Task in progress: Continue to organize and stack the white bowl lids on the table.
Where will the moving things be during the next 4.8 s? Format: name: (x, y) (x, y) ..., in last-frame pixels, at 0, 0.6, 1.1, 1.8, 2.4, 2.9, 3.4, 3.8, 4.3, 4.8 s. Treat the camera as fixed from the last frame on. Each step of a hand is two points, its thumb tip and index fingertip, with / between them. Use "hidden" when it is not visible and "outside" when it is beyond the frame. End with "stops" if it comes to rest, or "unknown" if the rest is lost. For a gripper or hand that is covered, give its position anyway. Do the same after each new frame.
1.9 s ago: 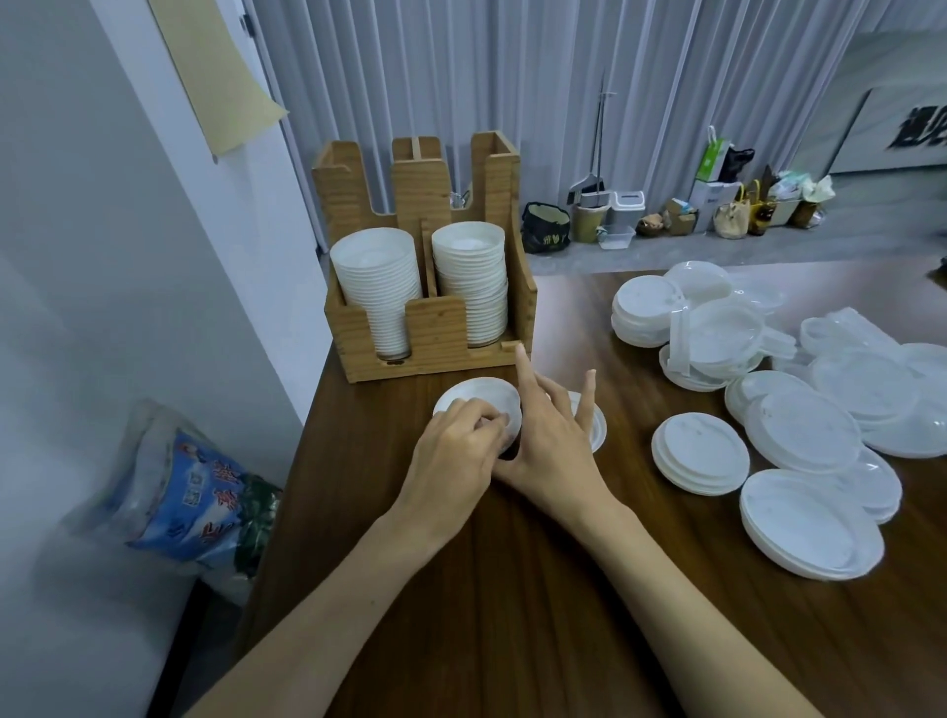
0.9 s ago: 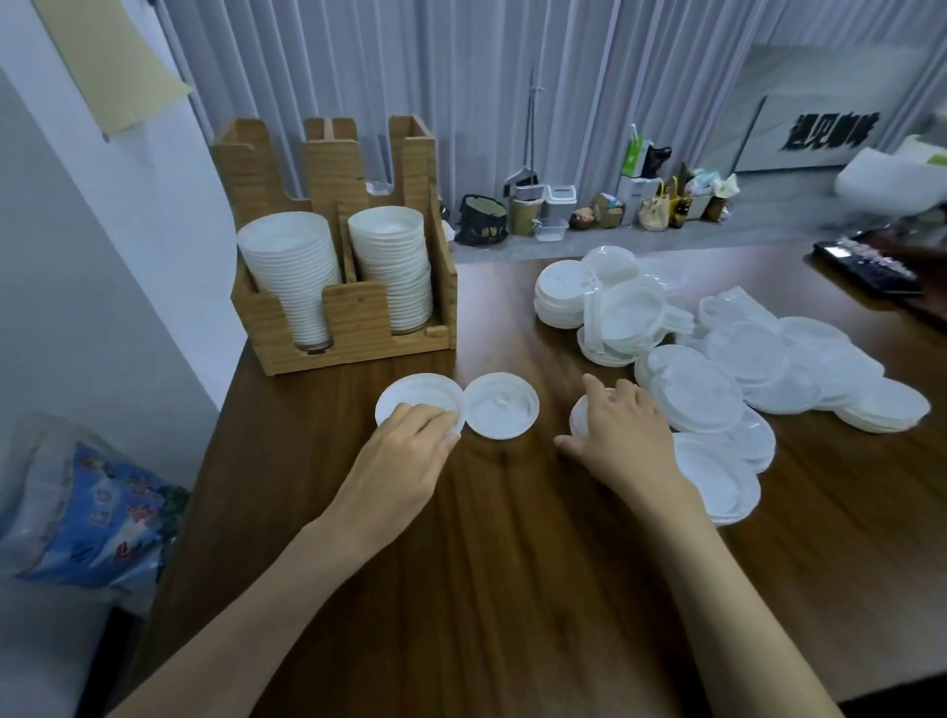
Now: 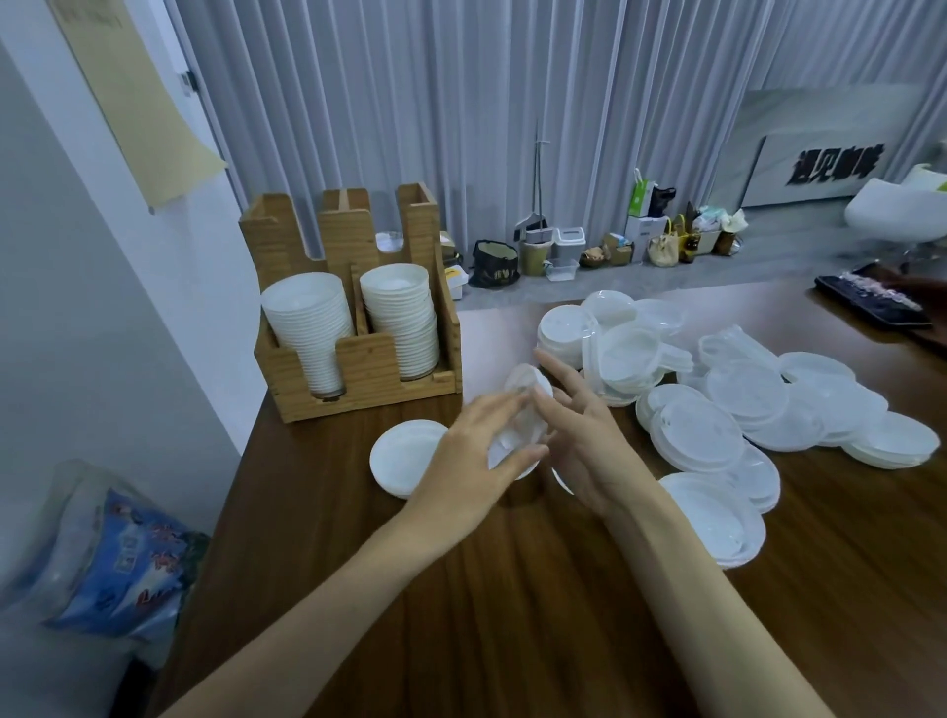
small white lid: (515, 460) (515, 460) (517, 466) (520, 473) (528, 480) (521, 469) (516, 466) (518, 469) stops
small white sip lid: (522, 415) (491, 432) (506, 439) (517, 453) (529, 470) (521, 466) (516, 463) (518, 465) (521, 467) hidden
small translucent white lid: (564, 477) (564, 477) (564, 477) (564, 477) (564, 477) (582, 473) (596, 469) (556, 461) (487, 422) (513, 452)
left hand: (545, 438)/(538, 384) (484, 489)/(504, 451) (504, 491)/(520, 460) (522, 478)/(527, 460) (534, 441)/(535, 438) (529, 487)/(533, 492) (525, 479)/(517, 492) (515, 468)/(541, 434) (498, 464)/(506, 445) (527, 489)/(536, 473)
right hand: (524, 389)/(526, 351) (537, 417)/(533, 431) (551, 427)/(537, 434) (543, 428)/(520, 403) (543, 438)/(526, 425) (562, 434)/(552, 436) (624, 433)/(599, 429) (541, 425)/(527, 413) (542, 414)/(536, 408) (549, 445)/(529, 450)

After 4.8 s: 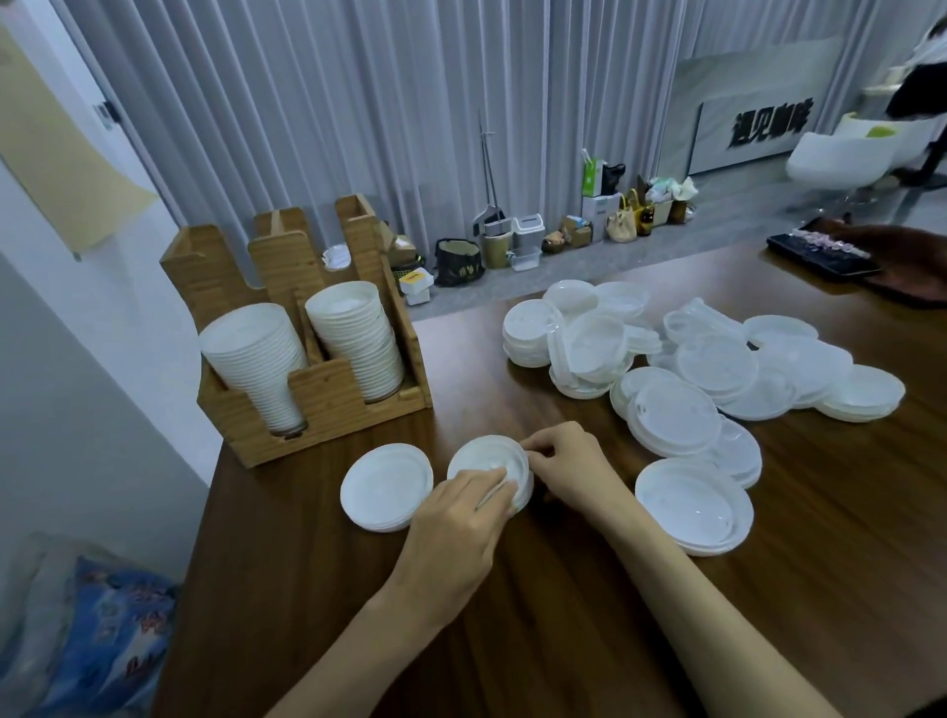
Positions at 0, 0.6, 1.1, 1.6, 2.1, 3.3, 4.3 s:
stack of large white lids: (386, 487) (386, 487) (386, 487) (386, 487) (386, 487) (386, 487) (425, 490)
small white lid: (502, 490) (489, 481) (487, 470) (482, 473) (539, 502) (556, 520) (556, 520)
small translucent white lid: (488, 471) (486, 477) (485, 469) (479, 475) (539, 503) (556, 518) (556, 518)
large white lid: (694, 502) (694, 502) (694, 502) (694, 502) (694, 502) (648, 488) (428, 449)
left hand: (509, 505)/(517, 484) (498, 524)/(516, 486) (490, 470)/(449, 413) (486, 467)/(460, 421) (518, 478)/(517, 465) (526, 471)/(531, 456) (414, 484)/(430, 470)
right hand: (528, 451)/(508, 459) (514, 466)/(516, 460) (506, 433)/(505, 434) (490, 433)/(482, 432) (551, 453)/(557, 468) (684, 446)/(672, 435) (445, 489)/(476, 409)

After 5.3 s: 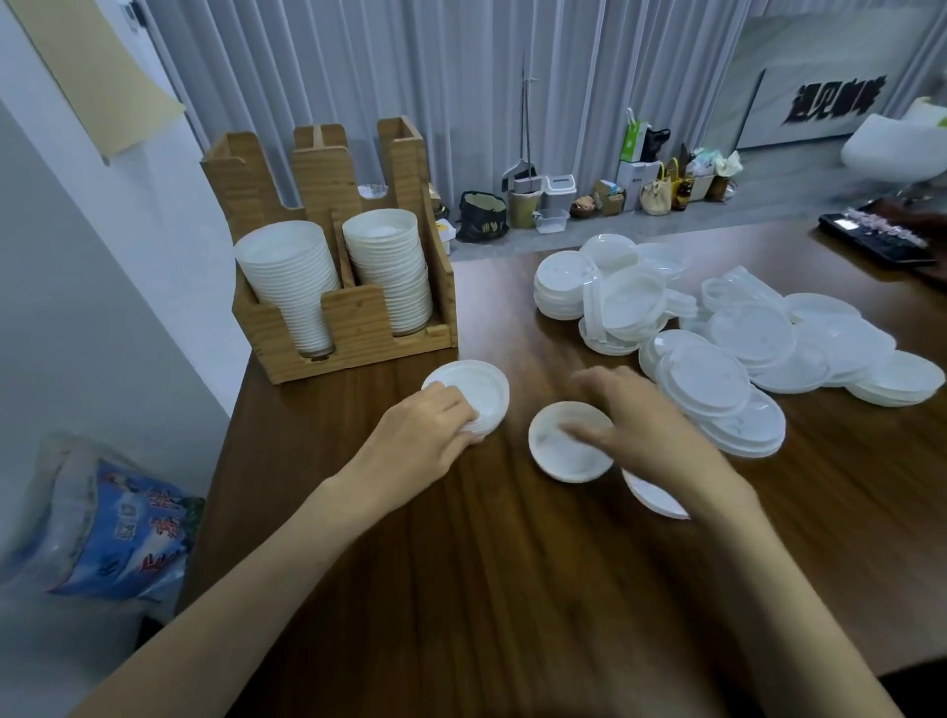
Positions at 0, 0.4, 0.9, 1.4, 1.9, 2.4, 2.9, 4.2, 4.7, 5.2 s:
stack of large white lids: (466, 398) (493, 402) (501, 403) (497, 385) (495, 417) (497, 407) (487, 405) (502, 389) (509, 402) (509, 402)
large white lid: (466, 394) (497, 397) (507, 399) hidden hidden hidden hidden hidden hidden hidden
large white lid with dark mark: (658, 493) (676, 466) (694, 470) (595, 394) (508, 386) (508, 393) (495, 392) (505, 384) (509, 395) (509, 395)
large white sip lid: (706, 378) (706, 378) (706, 378) (706, 378) (706, 378) (706, 378) (706, 378) (684, 365) (575, 350) (501, 352)
left hand: (478, 434)/(471, 425) (516, 445)/(508, 431) (523, 430)/(517, 409) (534, 428)/(537, 410) (469, 424)/(488, 408) (461, 430)/(491, 414) (450, 419)/(467, 427) (528, 428)/(523, 412) (539, 392)/(532, 348) (491, 381)/(500, 350)
right hand: (559, 421)/(570, 375) (711, 448)/(710, 429) (719, 417)/(709, 415) (596, 354)/(590, 358) (535, 391)/(532, 352) (554, 368)/(539, 340) (517, 380)/(520, 355) (648, 382)/(710, 334) (543, 349)/(589, 292) (501, 405)/(521, 326)

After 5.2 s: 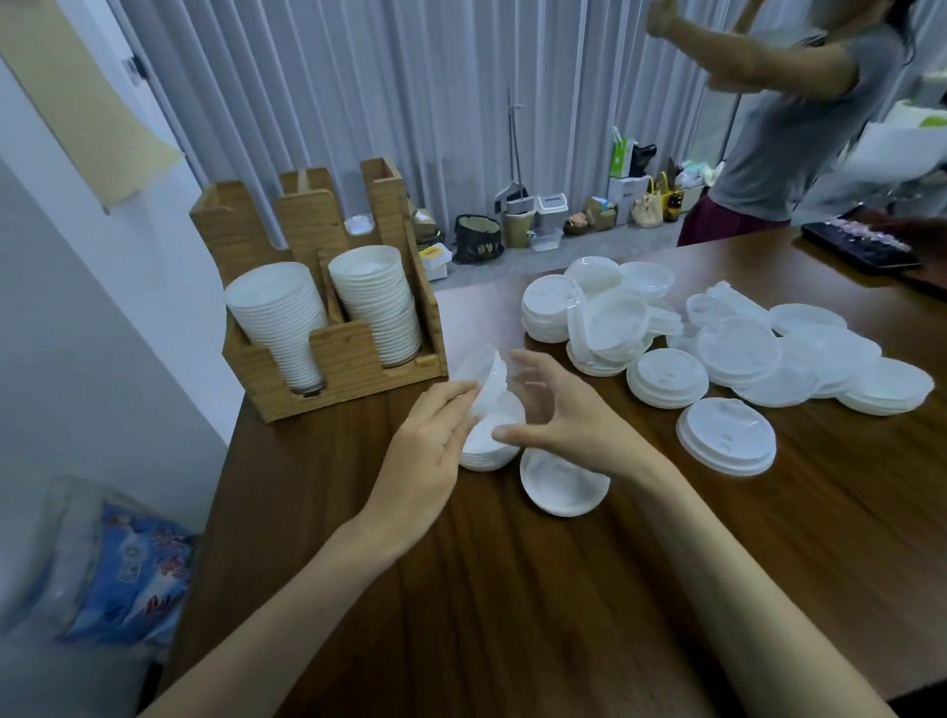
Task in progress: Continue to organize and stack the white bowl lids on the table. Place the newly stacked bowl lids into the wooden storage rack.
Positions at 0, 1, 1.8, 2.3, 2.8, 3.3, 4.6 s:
stack of large white lids: (490, 435) (477, 425) (350, 346) (215, 256) (248, 261) stops
large white sip lid: (482, 383) (477, 419) (348, 341) (209, 247) (245, 253) (253, 251) (253, 255)
left hand: (474, 412)/(483, 380) (487, 459)/(502, 419) (367, 392)/(375, 344) (227, 298)/(223, 249) (258, 284)/(266, 245) (258, 288)/(273, 250) (270, 279)/(283, 238)
right hand: (486, 435)/(504, 354) (484, 465)/(494, 362) (386, 328)/(385, 320) (300, 281)/(322, 262) (287, 327)/(326, 262) (286, 329)/(323, 266) (284, 335)/(321, 268)

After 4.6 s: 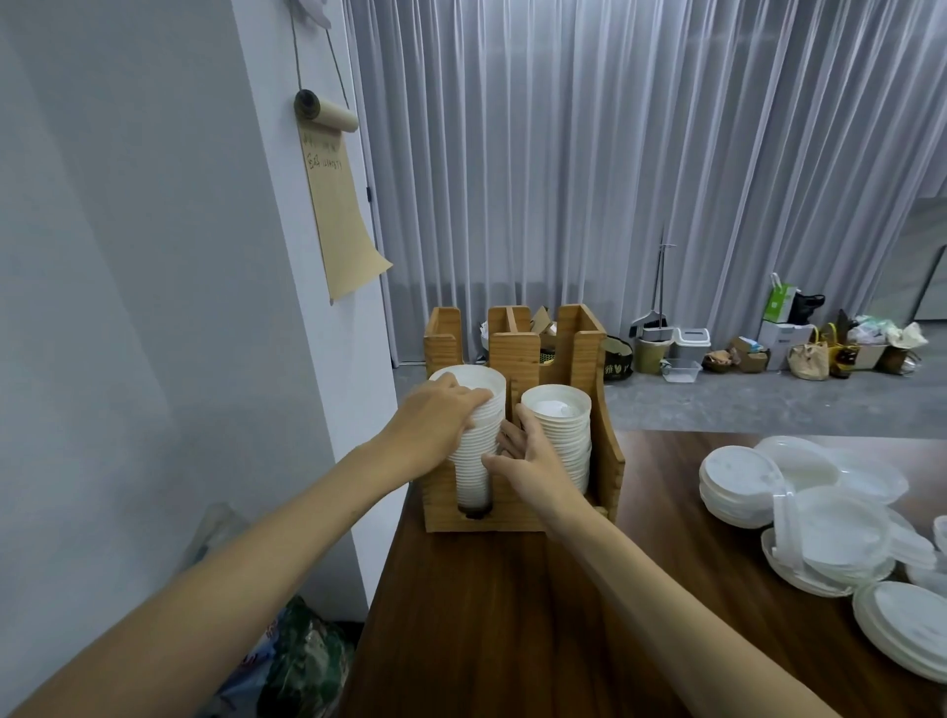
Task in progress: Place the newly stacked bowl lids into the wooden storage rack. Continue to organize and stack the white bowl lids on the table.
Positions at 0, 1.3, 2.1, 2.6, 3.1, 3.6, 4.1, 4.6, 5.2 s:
round white bowl lid: hidden (788, 522) (602, 578) (570, 633) (570, 633) (570, 633) (570, 633) (561, 626) (541, 601)
wide white bowl lid: (840, 530) (844, 531) (740, 553) (594, 575) (564, 555) (549, 530) (559, 589) (555, 605) (539, 587)
small frosted lid: hidden hidden hidden hidden hidden (665, 598) (658, 619) stops
white plastic sip lid: hidden hidden (735, 602) (771, 599) stops
left hand: (476, 406)/(494, 372) (807, 524)/(782, 483) (565, 581)/(573, 547) (542, 579)/(554, 539) (564, 603)/(569, 579) (546, 583)/(549, 552) (553, 627)/(574, 608) (545, 645)/(570, 630) (571, 651)/(583, 606)
right hand: (480, 463)/(518, 403) (859, 562)/(856, 514) (783, 582)/(773, 545) (627, 612)/(622, 550) (577, 603)/(626, 514) (623, 599)/(654, 531) (570, 665)/(622, 535) (547, 649)/(607, 530) (582, 626)/(607, 540)

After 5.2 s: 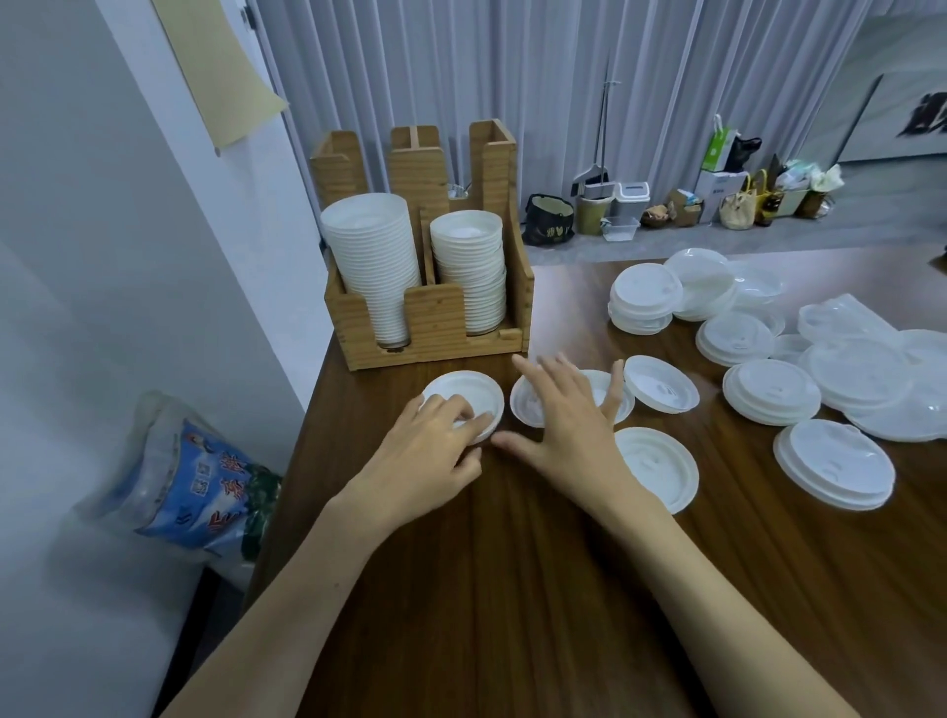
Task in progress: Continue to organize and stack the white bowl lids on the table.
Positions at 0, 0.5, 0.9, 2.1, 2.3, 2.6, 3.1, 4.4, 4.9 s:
small white lid: (653, 471) (653, 471) (653, 471) (653, 471) (653, 471) (647, 472) (640, 471) (624, 465) (627, 466)
small frosted lid: (536, 400) (545, 379) (602, 353) (664, 469) (661, 468) (659, 467) (651, 466) (637, 461) (640, 463)
small white cup lid: (604, 397) (604, 397) (604, 397) (604, 397) (604, 397) (604, 397) (595, 397) (621, 448) (623, 448)
left hand: (483, 439)/(496, 406) (495, 416)/(504, 397) (565, 337)/(562, 321) (658, 498)/(664, 469) (663, 505)/(660, 471) (665, 530)/(662, 474) (535, 408)/(570, 404) (621, 480)/(635, 471) (626, 460)/(625, 457)
right hand: (491, 418)/(513, 345) (584, 366)/(572, 373) (632, 381)/(609, 371) (692, 441)/(672, 460) (690, 447)/(666, 462) (664, 439)/(656, 451) (661, 451)/(662, 452) (679, 462)/(642, 444) (643, 461)/(650, 445)

